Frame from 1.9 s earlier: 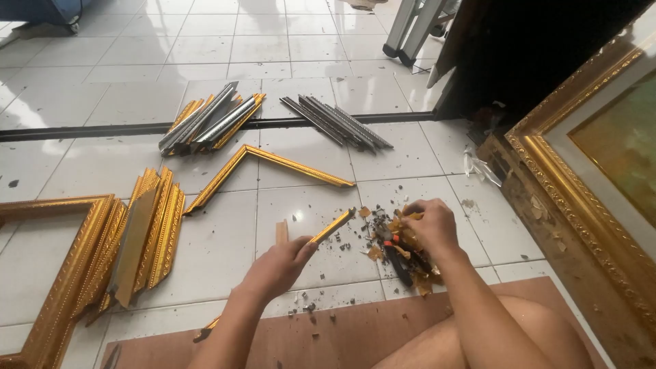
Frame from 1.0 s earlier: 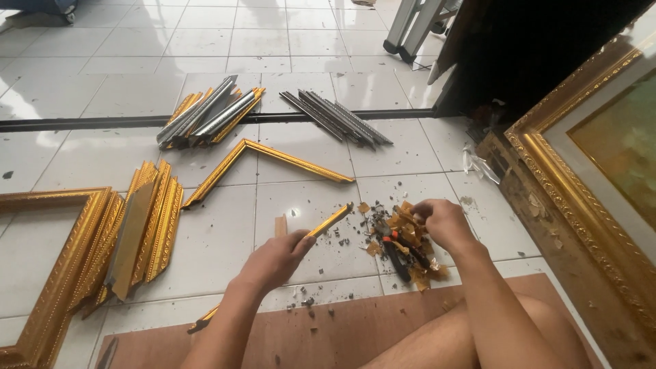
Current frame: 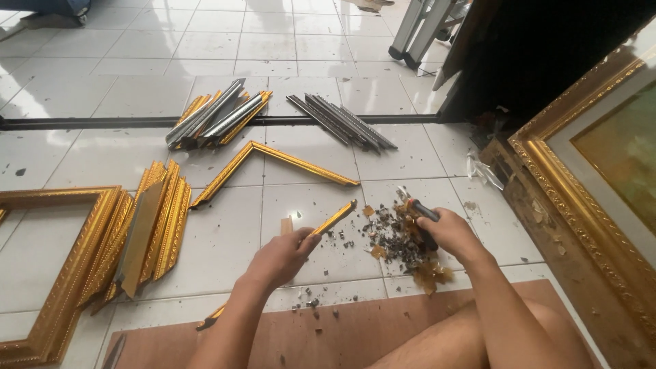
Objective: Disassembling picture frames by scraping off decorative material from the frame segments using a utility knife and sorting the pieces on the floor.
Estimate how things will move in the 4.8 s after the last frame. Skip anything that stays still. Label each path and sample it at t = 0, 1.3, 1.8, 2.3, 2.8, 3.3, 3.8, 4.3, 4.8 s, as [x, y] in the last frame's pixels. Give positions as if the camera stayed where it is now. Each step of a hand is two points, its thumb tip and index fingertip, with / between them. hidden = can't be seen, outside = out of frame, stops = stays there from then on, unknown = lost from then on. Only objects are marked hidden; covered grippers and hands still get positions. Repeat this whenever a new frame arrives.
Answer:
gold frame segment: [281, 263] [391, 224] [392, 220] [376, 225] [380, 230] [380, 246] [226, 258] [244, 243] [245, 245]
black and red pliers: [420, 215] [430, 195] [433, 202] [477, 175] [447, 189] [437, 185] [332, 271] [329, 275] [327, 279]
left hand: [317, 235]/[315, 233] [413, 205]/[405, 208] [411, 206]/[407, 206] [395, 214]/[392, 214] [392, 216]/[392, 213] [400, 192]/[391, 214] [207, 229]/[198, 235] [221, 222]/[212, 217] [226, 230]/[234, 227]
right hand: [416, 227]/[425, 227] [437, 193]/[437, 206] [446, 200]/[443, 218] [477, 181]/[470, 198] [463, 189]/[457, 203] [456, 187]/[444, 203] [344, 293]/[344, 294] [301, 262]/[301, 271] [300, 265]/[299, 287]

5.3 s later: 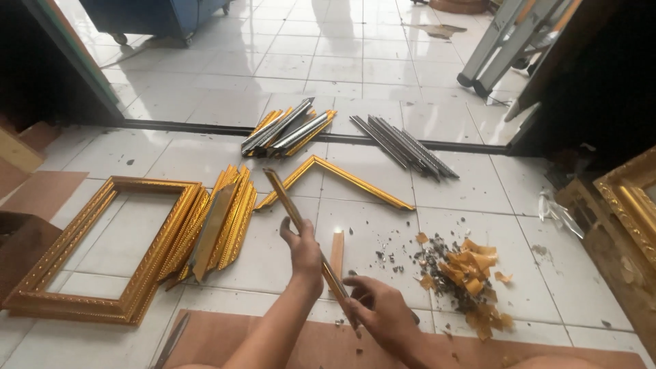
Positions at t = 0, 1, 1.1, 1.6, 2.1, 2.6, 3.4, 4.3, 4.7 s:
gold frame segment: [312, 246] [222, 206] stops
short gold frame segment: [286, 182] [286, 182] [286, 182] [282, 181] [325, 206] [384, 208] [340, 226] [359, 216] [329, 219]
long gold frame segment: [364, 183] [364, 183] [364, 183] [331, 190] [325, 245] [323, 234] [329, 231] [286, 222] [287, 220]
left hand: [301, 219]/[288, 215] [267, 182]/[249, 182] [272, 181]/[257, 183] [300, 196]/[292, 194] [298, 272]/[317, 261] [299, 231]/[300, 210] [351, 233]/[345, 249] [316, 239]/[292, 229] [339, 228]/[332, 238]
right hand: [343, 304]/[340, 282] [327, 198]/[333, 188] [342, 187]/[348, 174] [335, 210]/[336, 211] [371, 252]/[353, 264] [402, 240]/[390, 242] [363, 257]/[360, 264] [371, 251]/[371, 263] [345, 269]/[338, 259]

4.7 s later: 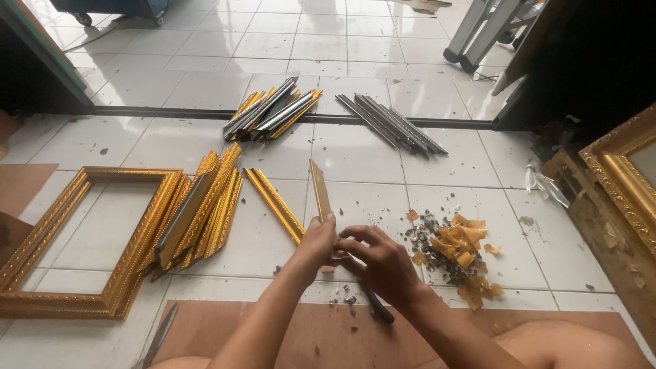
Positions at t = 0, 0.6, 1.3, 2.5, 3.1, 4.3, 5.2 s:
short gold frame segment: [323, 205] [367, 226] [323, 220] [318, 209] [308, 220] [366, 232] [329, 226]
strip of brown tape: [322, 195] [399, 212] [464, 228] [464, 228] [464, 228] hidden hidden
left hand: [334, 214]/[326, 224] [358, 229]/[365, 246] [337, 226]/[319, 221] [344, 228]/[320, 215] [349, 238]/[337, 223] [355, 259]/[353, 238] [334, 228]/[327, 224]
right hand: [342, 254]/[334, 245] [427, 208]/[436, 189] [477, 208]/[467, 193] [478, 196]/[484, 177] [411, 201]/[381, 224] [398, 208]/[389, 210] [344, 259]/[340, 259]

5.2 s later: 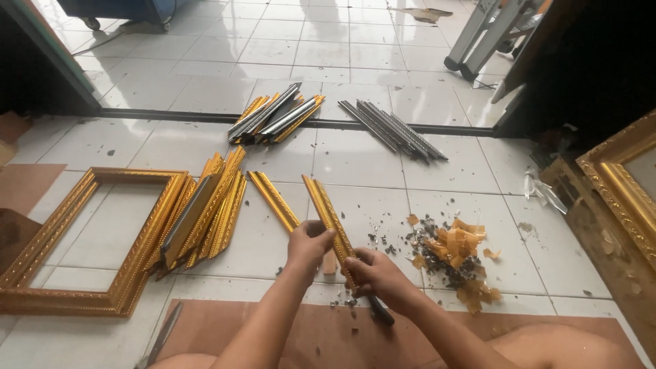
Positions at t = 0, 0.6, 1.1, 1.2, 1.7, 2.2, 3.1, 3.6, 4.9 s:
black and red pliers: [376, 304] [376, 304] [376, 304] [376, 304] [376, 304] [365, 284] [372, 257] [376, 256] [380, 256]
short gold frame segment: [330, 228] [235, 203] [200, 219] [200, 219] hidden hidden hidden hidden hidden
long gold frame segment: [282, 209] [282, 209] [282, 209] [282, 209] [303, 214] [281, 210] [282, 217] [279, 216] [284, 209]
left hand: [334, 230]/[327, 225] [230, 209]/[246, 203] [208, 201]/[226, 184] [213, 198]/[233, 186] [315, 216]/[311, 235] [313, 219]/[312, 216] [315, 226]/[301, 220] [316, 227]/[303, 214] [323, 225]/[305, 210]
right hand: [344, 260]/[340, 261] [257, 237]/[252, 237] [259, 234]/[266, 219] [276, 234]/[282, 216] [309, 234]/[319, 231] [372, 309]/[379, 299] [368, 263]/[367, 277] [371, 266]/[373, 281] [372, 265]/[383, 285]

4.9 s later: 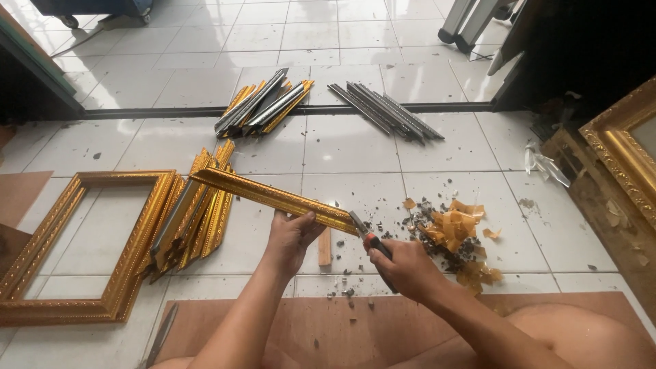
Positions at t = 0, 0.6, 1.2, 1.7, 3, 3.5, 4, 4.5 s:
black and red pliers: [374, 244] [384, 261] [382, 271] [382, 271] [382, 271] [377, 261] stops
long gold frame segment: [277, 200] [282, 205] [307, 214] [305, 214] [346, 220] [287, 260] [304, 253] [305, 271]
left hand: [317, 214]/[298, 199] [318, 215]/[308, 200] [333, 228]/[328, 210] [323, 239]/[322, 214] [337, 245]/[323, 245] [343, 236]/[337, 225] [331, 220]/[328, 225] [357, 234]/[349, 239]
right hand: [371, 252]/[383, 271] [381, 260]/[389, 257] [366, 234]/[359, 230] [418, 249]/[410, 239] [411, 189]/[401, 207] [357, 275]/[382, 273] [372, 278]/[379, 275] [361, 225]/[362, 233]

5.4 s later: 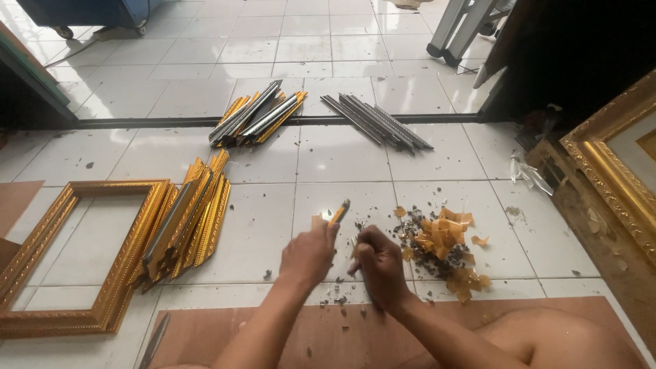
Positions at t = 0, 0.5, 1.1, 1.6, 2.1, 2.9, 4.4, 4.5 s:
long gold frame segment: [311, 256] [304, 247] [302, 256] [315, 228] [204, 219] hidden hidden hidden
gold picture frame: [75, 251] [75, 251] [75, 251] [75, 251] [75, 251] [69, 264] [309, 179] [306, 192]
left hand: [335, 224]/[331, 238] [332, 220]/[331, 225] [358, 249]/[356, 233] [304, 218]/[319, 211] [169, 189]/[198, 189] [70, 222]/[87, 210] [269, 226]/[297, 226] [263, 235]/[286, 232]
right hand: [364, 243]/[361, 258] [366, 229]/[372, 244] [418, 207]/[379, 217] [336, 244]/[330, 266] [193, 250]/[212, 241] [69, 334]/[56, 322] [318, 267]/[311, 264] [344, 265]/[339, 251]

